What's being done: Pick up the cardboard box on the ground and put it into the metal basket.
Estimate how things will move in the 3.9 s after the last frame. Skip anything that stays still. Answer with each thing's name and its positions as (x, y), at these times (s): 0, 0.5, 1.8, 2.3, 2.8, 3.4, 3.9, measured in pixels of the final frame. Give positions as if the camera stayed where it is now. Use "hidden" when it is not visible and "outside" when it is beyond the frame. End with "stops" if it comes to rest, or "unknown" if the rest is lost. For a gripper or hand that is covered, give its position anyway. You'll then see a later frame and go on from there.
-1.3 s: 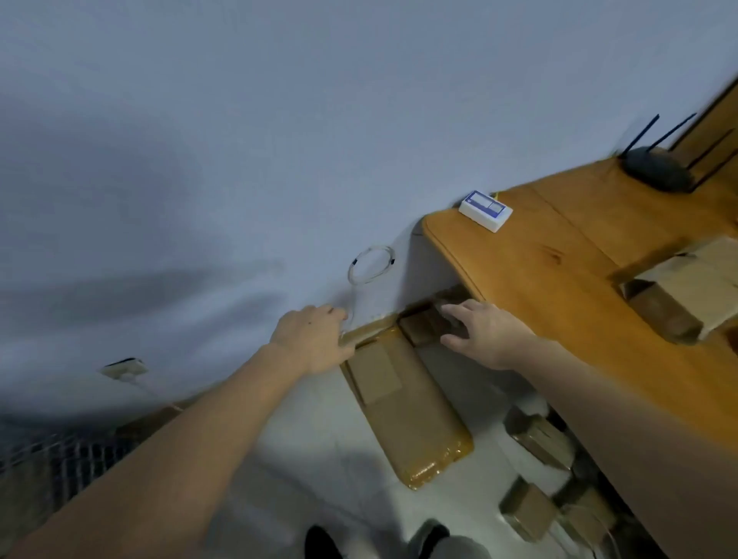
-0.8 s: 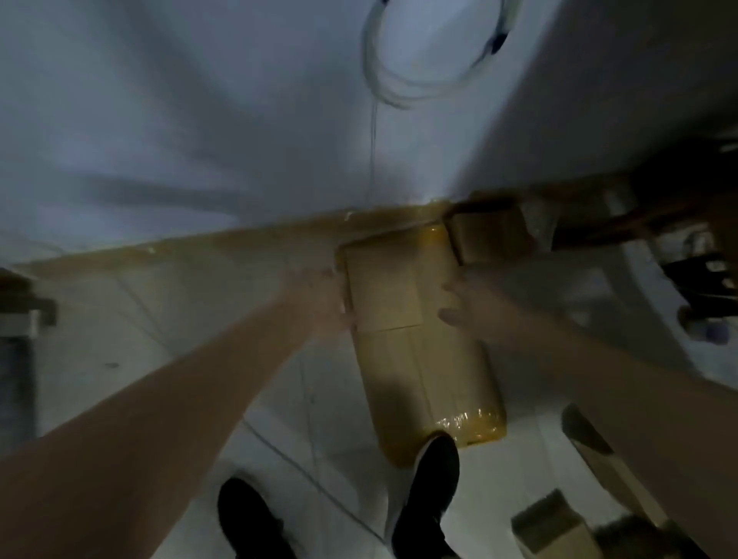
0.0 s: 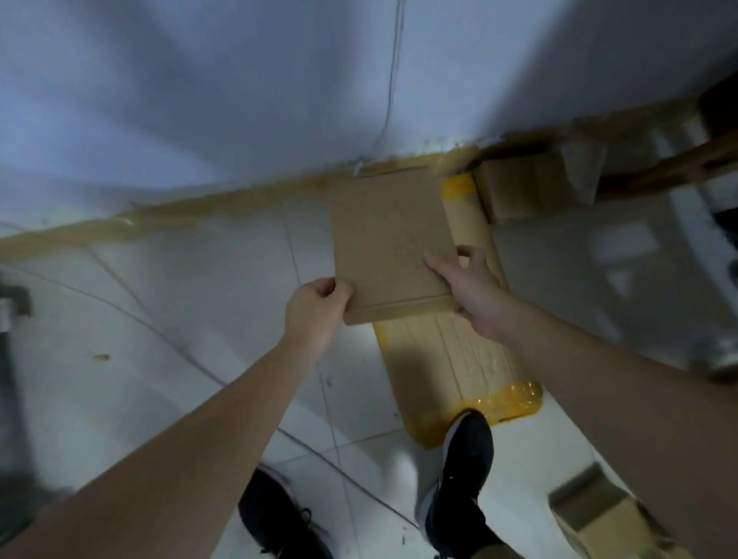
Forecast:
flat brown cardboard box: (392, 244) hidden hidden hidden hidden hidden outside

